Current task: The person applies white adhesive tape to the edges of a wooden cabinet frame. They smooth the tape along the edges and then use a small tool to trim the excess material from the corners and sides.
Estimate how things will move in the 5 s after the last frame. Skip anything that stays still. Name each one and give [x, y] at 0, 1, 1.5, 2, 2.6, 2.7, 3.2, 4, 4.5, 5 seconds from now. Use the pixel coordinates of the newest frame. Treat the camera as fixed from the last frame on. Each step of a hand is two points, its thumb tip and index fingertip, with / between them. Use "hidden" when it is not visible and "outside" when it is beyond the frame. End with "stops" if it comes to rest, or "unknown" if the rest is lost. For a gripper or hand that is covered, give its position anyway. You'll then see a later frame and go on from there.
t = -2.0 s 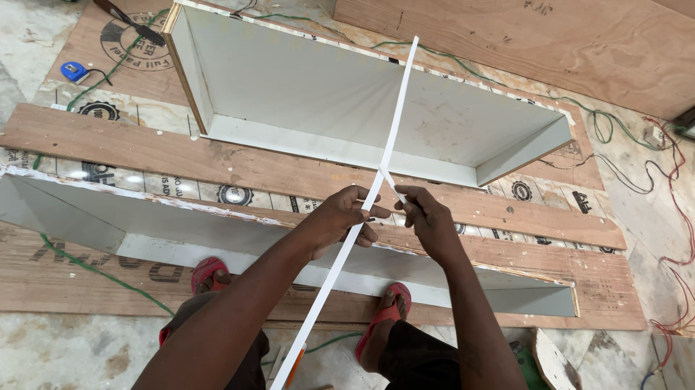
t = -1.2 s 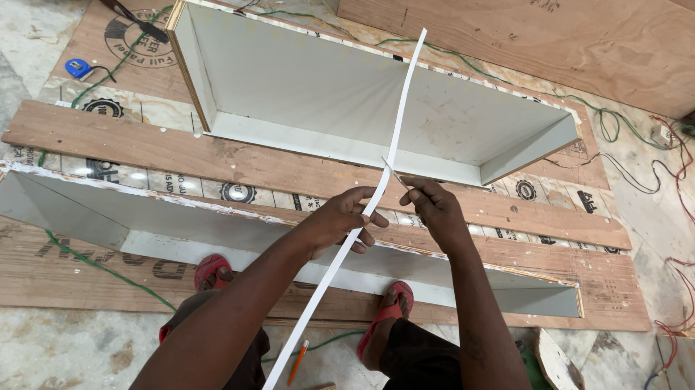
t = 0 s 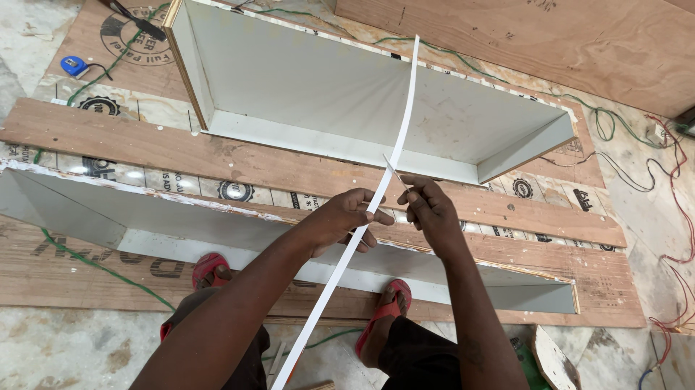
long white edge banding strip: [375, 203] [379, 204] [379, 205] [380, 205] [378, 205] [377, 204] [370, 204] [368, 213] [382, 216] [381, 214]
small white glue spreader stick: [395, 173] [406, 169] [420, 172] [414, 157] [402, 169] [398, 174] [430, 198] [414, 190] [404, 201] [398, 206]
left hand: [375, 213]/[382, 201] [377, 206]/[388, 213] [376, 206]/[387, 213] [379, 207]/[387, 215] [377, 205]/[388, 212] [376, 203]/[388, 211] [369, 209]/[379, 209] [356, 247]/[363, 234] [354, 275]/[368, 254] [353, 265]/[370, 240]
right hand: [409, 195]/[403, 182] [405, 183]/[403, 172] [416, 186]/[417, 175] [412, 168]/[413, 157] [399, 192]/[403, 179] [396, 196]/[401, 185] [442, 219]/[438, 206] [428, 210]/[422, 194] [421, 221]/[414, 207] [414, 225]/[405, 213]

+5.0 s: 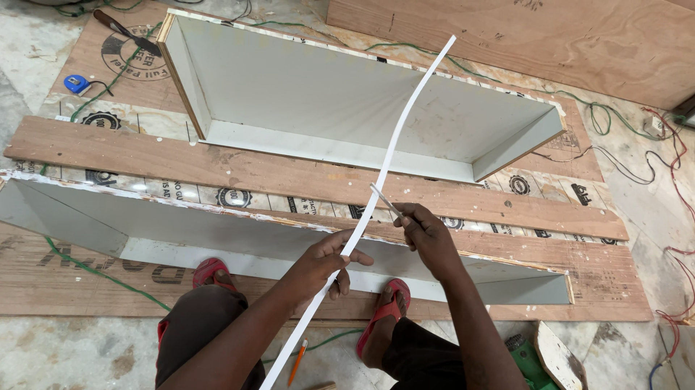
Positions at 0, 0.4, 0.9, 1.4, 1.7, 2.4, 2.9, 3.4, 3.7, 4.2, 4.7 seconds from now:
small white glue spreader stick: [387, 202] [388, 219] [381, 200] [379, 219] [399, 195] [382, 219] [390, 203] [379, 215] [390, 220] [380, 199] [380, 215]
left hand: [344, 260]/[361, 235] [340, 251]/[358, 229] [344, 253]/[360, 229] [344, 250]/[359, 228] [343, 252]/[359, 230] [347, 247]/[367, 224] [352, 246]/[367, 227] [348, 243]/[370, 224] [350, 238]/[365, 228] [354, 235]/[366, 224] [352, 240]/[370, 226]
right hand: [403, 219]/[395, 209] [404, 236]/[398, 222] [398, 220]/[392, 207] [389, 240]/[386, 224] [414, 220]/[407, 205] [391, 241]/[389, 224] [405, 224]/[399, 207] [387, 236]/[384, 219] [405, 238]/[398, 222] [397, 223]/[390, 208] [391, 236]/[387, 220]

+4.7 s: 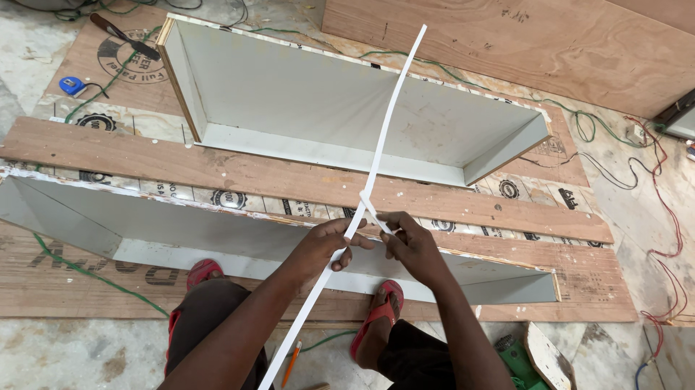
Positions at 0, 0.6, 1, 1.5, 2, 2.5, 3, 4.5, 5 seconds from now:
small white glue spreader stick: [375, 216] [382, 190] [370, 211] [368, 213] [392, 199] [374, 205] [386, 214] [372, 210] [377, 217]
right hand: [385, 237]/[382, 220] [383, 206]/[381, 195] [378, 230]/[373, 219] [378, 234]/[376, 218] [406, 221]/[400, 204] [387, 227]/[380, 211] [401, 237]/[394, 222] [394, 228]/[383, 213] [390, 239]/[384, 220]

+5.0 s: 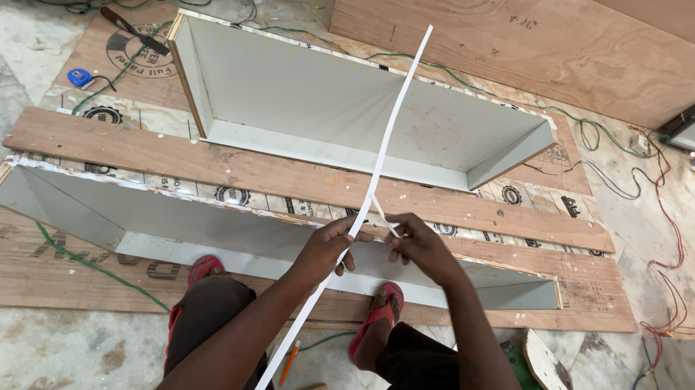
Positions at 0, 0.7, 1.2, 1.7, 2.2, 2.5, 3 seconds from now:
small white glue spreader stick: [383, 217] [382, 202] [406, 209] [378, 207] [388, 225] [380, 218] [389, 202]
right hand: [395, 240]/[390, 221] [392, 225]/[385, 204] [415, 236]/[408, 214] [392, 232]/[384, 211] [400, 248]/[392, 224] [392, 240]/[385, 220] [399, 225]/[393, 206]

